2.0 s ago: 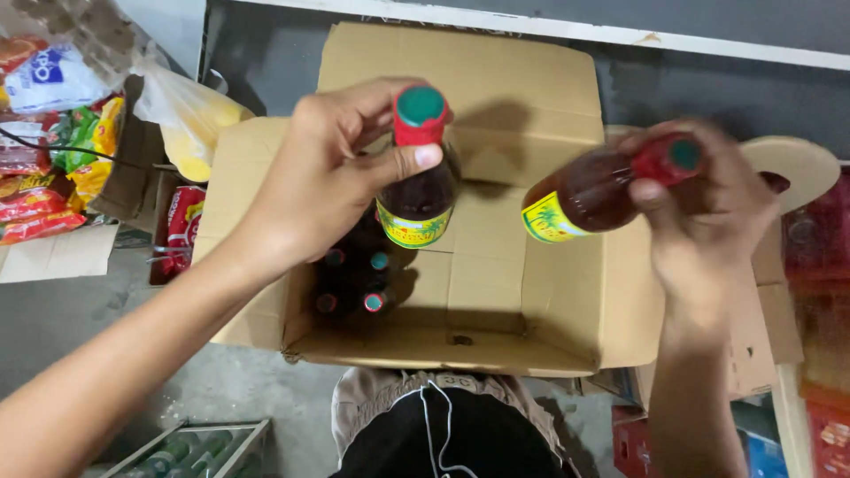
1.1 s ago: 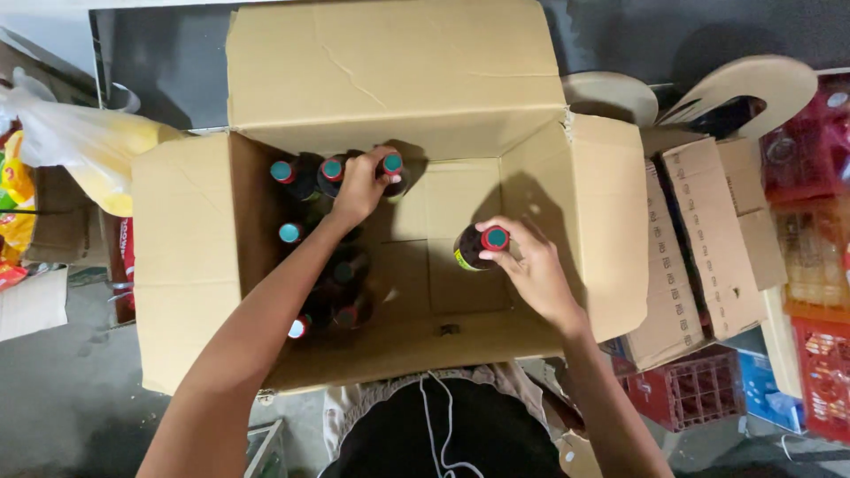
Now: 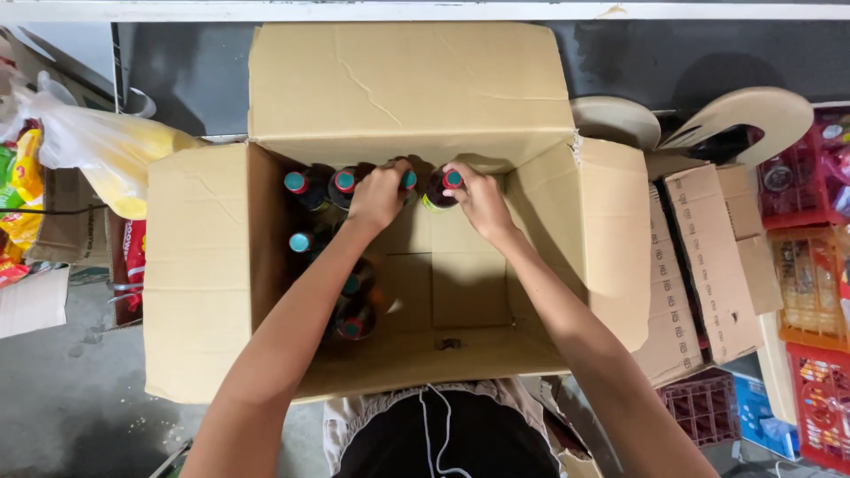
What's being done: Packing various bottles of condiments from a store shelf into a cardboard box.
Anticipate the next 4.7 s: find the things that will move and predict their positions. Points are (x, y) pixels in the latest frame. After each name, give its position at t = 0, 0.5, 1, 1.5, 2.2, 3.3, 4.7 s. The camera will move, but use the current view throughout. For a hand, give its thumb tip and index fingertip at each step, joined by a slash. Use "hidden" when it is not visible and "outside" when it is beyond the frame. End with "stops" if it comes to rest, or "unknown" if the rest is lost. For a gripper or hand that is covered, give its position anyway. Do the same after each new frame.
left hand: (401, 191)/(407, 169) (401, 191)/(408, 169) (404, 195)/(412, 164) (392, 178)/(395, 138) unknown
right hand: (446, 193)/(448, 170) (444, 191)/(442, 167) (444, 199)/(442, 164) (443, 172)/(446, 119) unknown

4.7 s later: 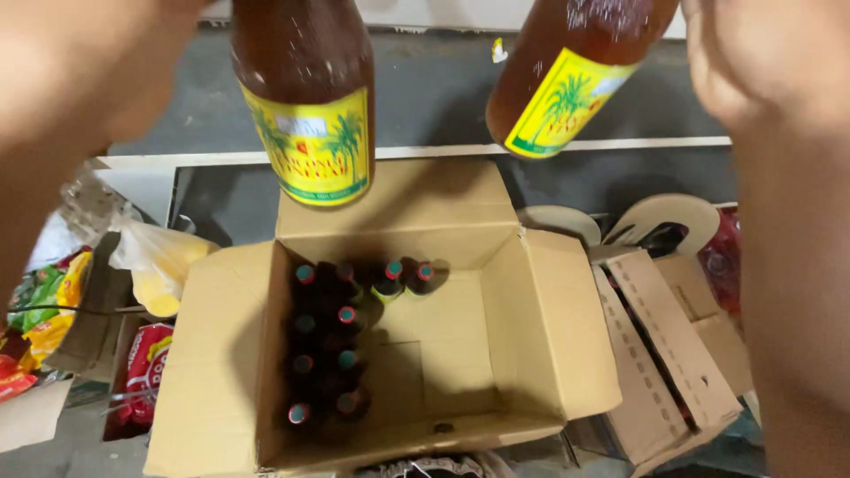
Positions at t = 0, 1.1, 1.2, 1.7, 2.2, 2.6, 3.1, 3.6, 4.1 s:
coconut vinegar bottle with red cap: (308, 100) (486, 289) (482, 288) (475, 279) (470, 272) (470, 274) (468, 276) (460, 271) (459, 274)
coconut vinegar bottle with red cap: (571, 73) (511, 330) (509, 326) (501, 307) (491, 287) (493, 275) (494, 274) (499, 265) (499, 265)
left hand: (351, 17)/(344, 13) (494, 286)/(494, 265) (489, 287)/(489, 266) (468, 281)/(478, 270) (463, 274)/(466, 261) (463, 278)/(465, 264) (461, 278)/(465, 262) (432, 279)/(433, 276) (428, 277)/(435, 265)
right hand: outside/(754, 6) (512, 309)/(518, 299) (508, 307)/(516, 294) (499, 296)/(507, 283) (499, 284)/(503, 270) (499, 277)/(500, 262) (497, 279)/(501, 252) (470, 276)/(461, 264) (470, 278)/(459, 267)

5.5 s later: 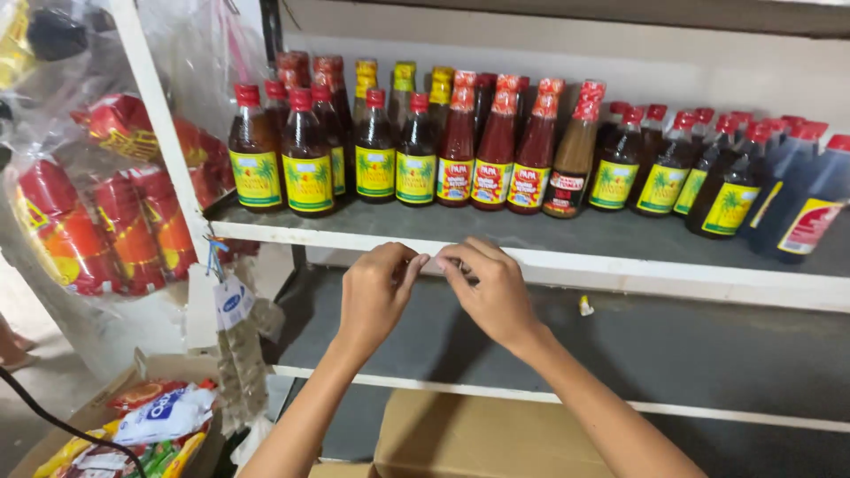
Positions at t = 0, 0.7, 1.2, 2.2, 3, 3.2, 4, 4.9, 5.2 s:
coconut vinegar bottle with red cap: (375, 153) (375, 153) (374, 149) (432, 214) outside outside outside outside outside
coconut vinegar bottle with red cap: (416, 157) (416, 157) (412, 154) (558, 221) outside outside outside outside outside
left hand: (421, 258)/(413, 253) (382, 127)/(355, 77) (382, 113)/(362, 91) (432, 160)/(438, 130) outside outside outside outside outside
right hand: (440, 264)/(444, 258) (415, 121)/(419, 82) (406, 114)/(421, 87) (592, 204)/(603, 163) outside outside outside outside outside

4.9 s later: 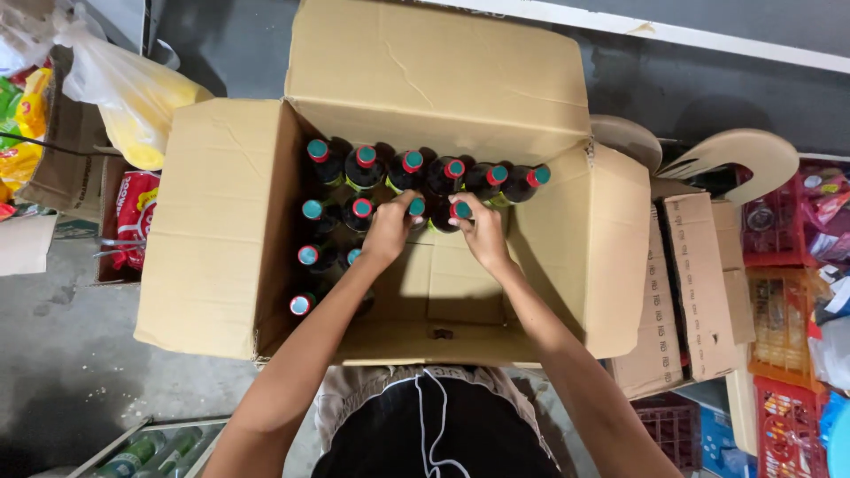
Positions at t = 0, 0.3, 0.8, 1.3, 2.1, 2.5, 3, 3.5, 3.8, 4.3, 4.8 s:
left hand: (409, 219)/(418, 199) (410, 221)/(422, 201) (418, 227)/(423, 195) (375, 184)/(374, 171) (200, 38)/(186, 50) unknown
right hand: (452, 221)/(455, 199) (450, 222)/(452, 198) (453, 226)/(459, 191) (493, 168)/(496, 147) (287, 5)/outside unknown

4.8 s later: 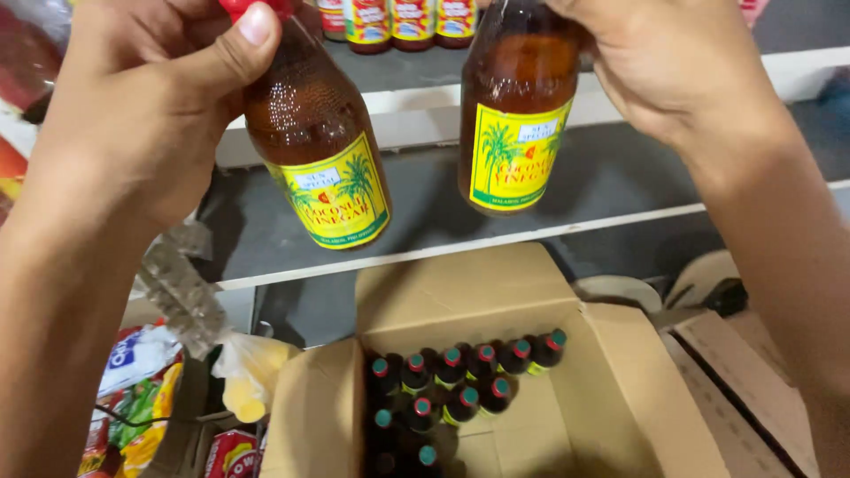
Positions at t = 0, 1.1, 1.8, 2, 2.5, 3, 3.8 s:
coconut vinegar bottle with red cap: (316, 139) (558, 374) (542, 387) (544, 384) (537, 381) stops
coconut vinegar bottle with red cap: hidden (613, 441) (589, 431) (580, 417) (568, 393) (565, 384) (569, 380)
left hand: (264, 19)/(288, 10) (584, 364)/(578, 340) (551, 388)/(552, 373) (544, 385)/(553, 373) (530, 379)/(537, 371) (529, 382)/(535, 371) (524, 385)/(533, 369)

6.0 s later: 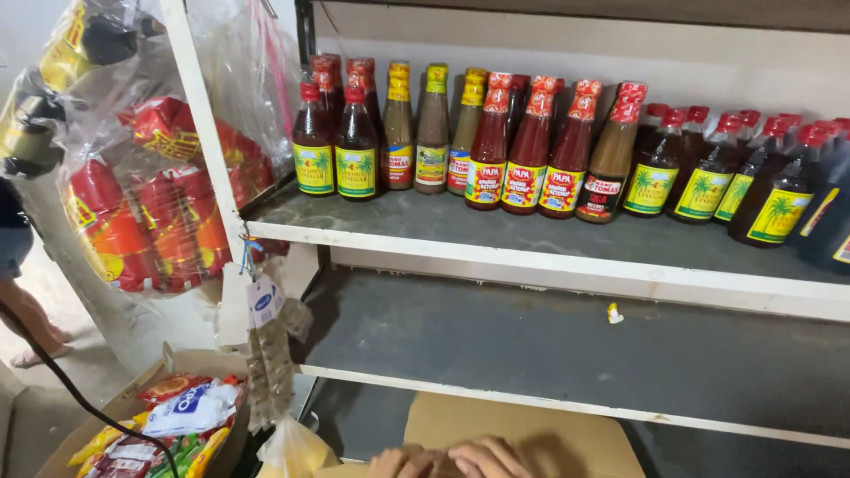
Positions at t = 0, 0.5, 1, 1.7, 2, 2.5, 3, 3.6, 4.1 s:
coconut vinegar bottle with red cap: (313, 146) (313, 146) (313, 146) (319, 150) (335, 139) (354, 140) (430, 382) outside outside
coconut vinegar bottle with red cap: (356, 150) (356, 150) (356, 150) (366, 156) (381, 150) (484, 159) (631, 383) outside outside
left hand: (426, 447)/(425, 437) (348, 202)/(347, 198) (312, 130)/(300, 108) (336, 113)/(333, 94) (349, 131)/(342, 108) (356, 84)/(345, 70) (429, 337)/(431, 312) outside outside
right hand: (462, 443)/(458, 437) (375, 196)/(371, 189) (368, 129)/(385, 110) (368, 119)/(381, 108) (389, 130)/(398, 114) (498, 124)/(510, 96) (666, 354)/(654, 320) outside outside

